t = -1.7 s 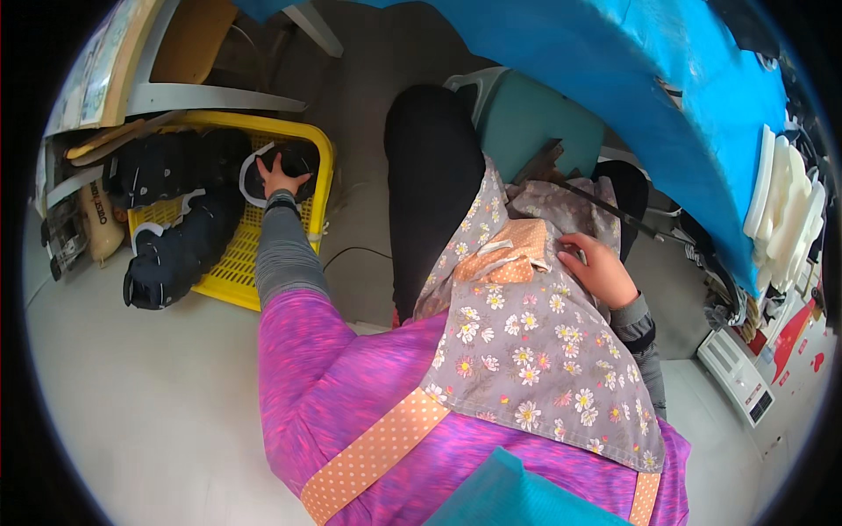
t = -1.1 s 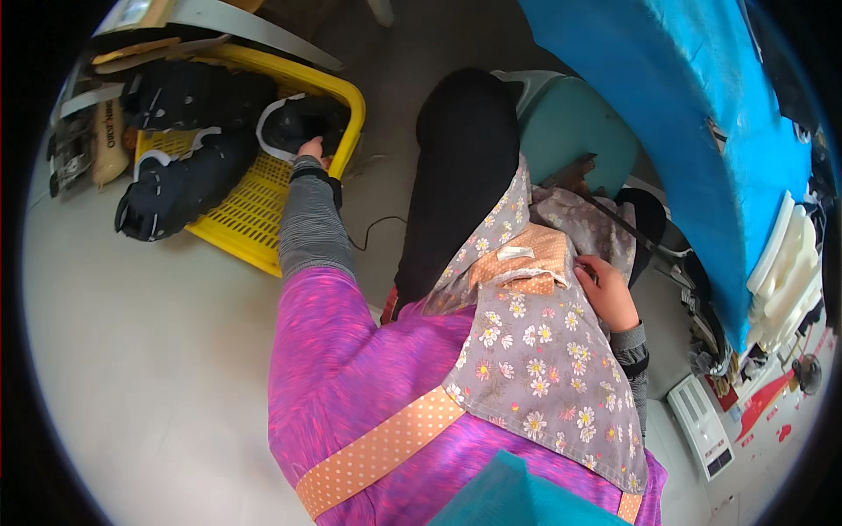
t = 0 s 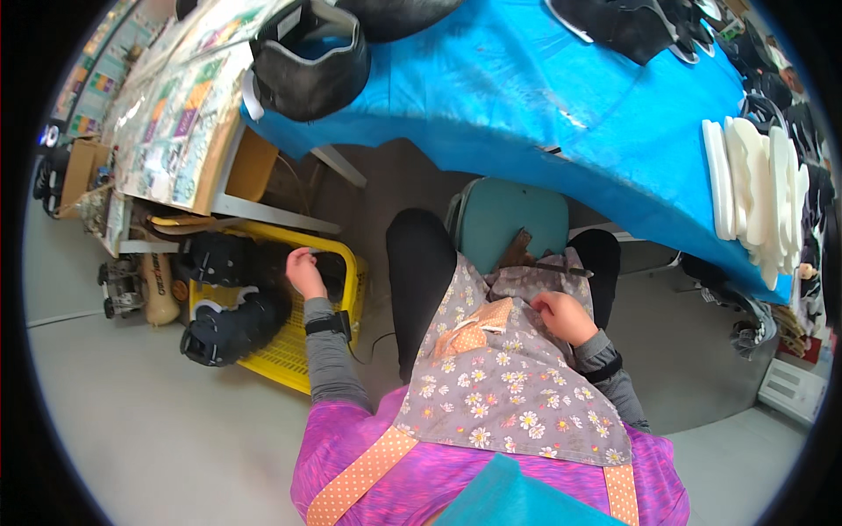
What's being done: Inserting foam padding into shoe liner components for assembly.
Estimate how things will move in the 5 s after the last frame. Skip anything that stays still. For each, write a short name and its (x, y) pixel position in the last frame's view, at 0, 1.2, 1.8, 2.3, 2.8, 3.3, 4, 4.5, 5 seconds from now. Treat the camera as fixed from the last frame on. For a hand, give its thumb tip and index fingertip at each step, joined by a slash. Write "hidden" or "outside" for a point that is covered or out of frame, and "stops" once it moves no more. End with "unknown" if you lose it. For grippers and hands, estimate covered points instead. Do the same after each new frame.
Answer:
black shoe liner with white edge: (401, 16) outside outside outside (564, 22) (552, 79) stops
white foam padding piece: hidden hidden hidden hidden hidden hidden (787, 201) (784, 189) (675, 151)
left hand: (307, 250)/(307, 245) outside (401, 5)/outside outside (519, 36)/(541, 4) (546, 132)/(541, 55) (443, 216)/(441, 226) (466, 237)/(465, 246) (491, 247)/(494, 232)
right hand: (543, 305)/(538, 302) (563, 275)/(563, 273) (563, 274)/(563, 272) (563, 274)/(563, 273) (561, 273)/(561, 272) (575, 264)/(569, 265) (793, 211)/(800, 218) (777, 196)/(787, 202) (699, 238)/(713, 215)

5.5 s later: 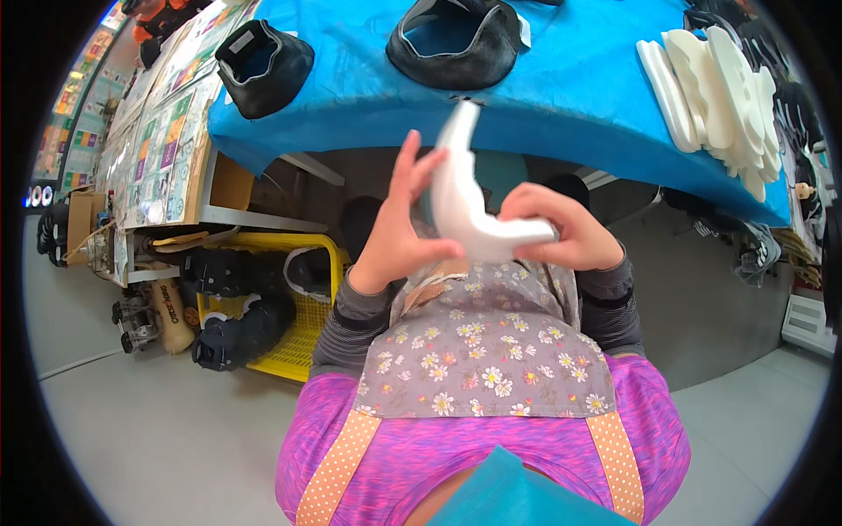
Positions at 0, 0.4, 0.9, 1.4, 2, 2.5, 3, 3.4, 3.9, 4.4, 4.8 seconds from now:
black shoe liner with white edge: (455, 42) (455, 42) (455, 42) (455, 42) (455, 42) (455, 42) (453, 54) (465, 98) (479, 105) (476, 106) (472, 109)
white foam padding piece: (467, 210) (457, 243) (454, 219) (458, 220) (474, 197) (461, 100) (347, 7) (342, 37) (442, 59) (460, 70) (444, 81)
left hand: (472, 252)/(419, 132) (451, 288)/(429, 135) (447, 264)/(446, 171) (451, 268)/(453, 176) (452, 213)/(434, 159) (394, 83)/(372, 67) (386, 14)/(387, 16) (400, 57)/(400, 47) (407, 79)/(399, 49) (425, 101)/(393, 55) (424, 107)/(393, 56)
right hand: (521, 251)/(506, 220) (513, 283)/(496, 262) (492, 223)/(502, 191) (490, 219)/(501, 189) (502, 205)/(507, 163) (523, 100)/(516, 60) outside (384, 11)/(376, 5) (485, 41)/(476, 11) (502, 73)/(498, 35) (484, 86)/(476, 51)

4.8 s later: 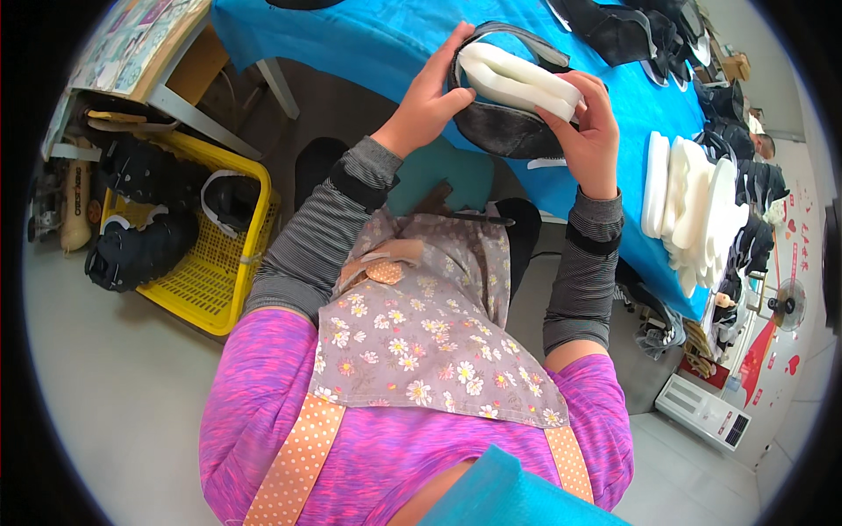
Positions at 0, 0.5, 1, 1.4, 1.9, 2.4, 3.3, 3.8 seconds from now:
black shoe liner with white edge: (509, 116) (507, 112) (515, 110) (527, 113) (546, 108) (557, 115) (566, 121) (556, 118)
white foam padding piece: (517, 82) (513, 79) (501, 70) (497, 69) (473, 67) (479, 68) (472, 84) (497, 69)
left hand: (466, 88)/(469, 24) (468, 90)/(466, 22) (473, 56)/(457, 9) (481, 51)/(474, 30) (464, 38)/(459, 19) (475, 40)/(491, 22) (526, 61)/(534, 50) (529, 47)/(544, 25)
right hand: (539, 105)/(556, 73) (535, 103)/(550, 71) (526, 92)/(535, 58) (527, 84)/(528, 60) (500, 71)/(504, 74) (506, 64)/(505, 66) (513, 65)/(503, 73) (517, 87)/(510, 71)

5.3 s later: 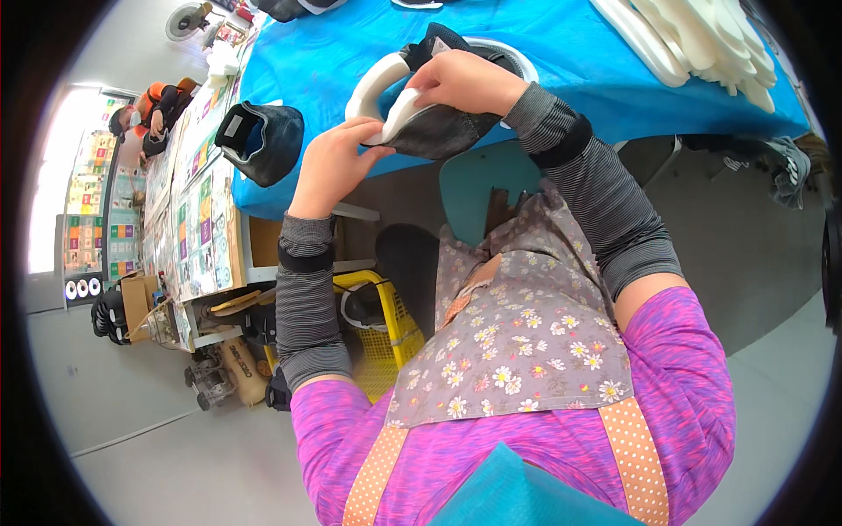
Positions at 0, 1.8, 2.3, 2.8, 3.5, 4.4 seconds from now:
black shoe liner with white edge: (447, 105) (448, 88) (399, 107) (375, 172) (370, 125) (345, 133)
white foam padding piece: (382, 97) (372, 101) (404, 68) (420, 106) (419, 98) (483, 133)
left hand: (384, 148)/(381, 123) (307, 143)/(300, 124) (372, 184)/(375, 155) (401, 221)/(360, 179) (349, 194)/(298, 173) (279, 169)/(294, 165)
right hand: (417, 99)/(412, 85) (389, 95)/(407, 106) outside/(458, 36) (450, 184)/(434, 117) (478, 158)/(471, 132) (541, 140)/(524, 111)

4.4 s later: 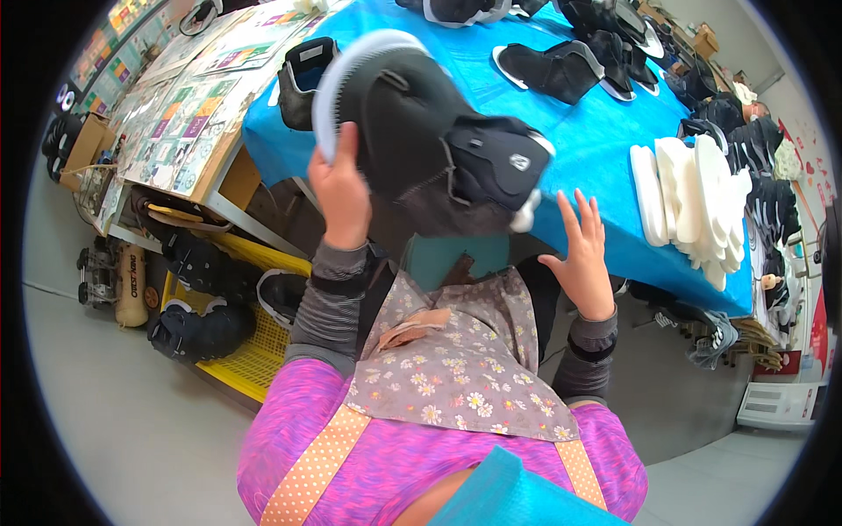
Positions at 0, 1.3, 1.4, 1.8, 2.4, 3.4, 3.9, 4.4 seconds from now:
black shoe liner with white edge: (421, 138) (377, 245) (365, 246) (365, 260) (363, 283) (359, 240) (427, 248) (423, 236)
white foam padding piece: (525, 210) (414, 271) (402, 278) (401, 315) (347, 324) (401, 227) (444, 252) (440, 264)
left hand: (346, 123)/(357, 130) (289, 178)/(306, 174) (271, 180)/(291, 174) (259, 194)/(278, 176) (282, 201)/(299, 191) (229, 221)/(244, 199) (366, 245)/(370, 221) (362, 205)/(374, 208)
right hand: (550, 238)/(553, 211) (489, 367)/(494, 361) (496, 376)/(498, 367) (472, 262)/(477, 211) (420, 280)/(419, 262) (456, 279)/(442, 290) (440, 274)/(448, 307) (438, 308)/(446, 339)

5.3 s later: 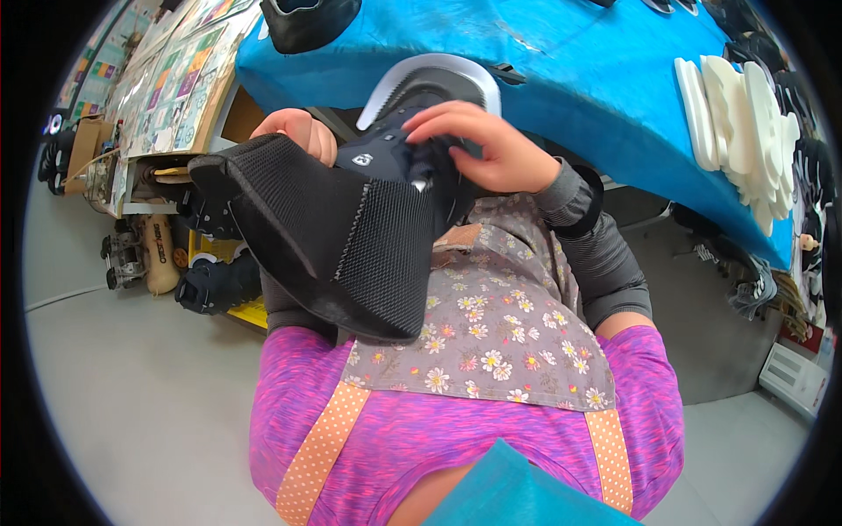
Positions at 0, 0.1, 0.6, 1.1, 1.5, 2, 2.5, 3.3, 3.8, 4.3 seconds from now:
black shoe liner with white edge: (362, 197) (367, 204) (377, 225) (376, 219) (511, 175) (575, 179) (573, 172) (558, 179) (550, 173) (541, 172)
white foam padding piece: (421, 185) (423, 196) (434, 200) (445, 203) (434, 187) (494, 152) (522, 163) (523, 144) (519, 149) hidden
left hand: (257, 147)/(280, 168) (270, 136)/(284, 164) (297, 126)/(306, 158) (309, 112)/(320, 145) (257, 73)/(286, 42) (478, 259)/(507, 209) (507, 224)/(521, 207) (525, 190)/(541, 159) (519, 190)/(534, 169) (524, 173)/(532, 156)
right hand: (463, 149)/(422, 137) (454, 169)/(409, 163) (432, 215)/(403, 155) (451, 212)/(435, 190) (522, 133)/(514, 121) (569, 160)/(571, 141) (594, 204)/(599, 189) (544, 202)/(558, 174) (550, 200)/(552, 178) (547, 183)/(551, 182)

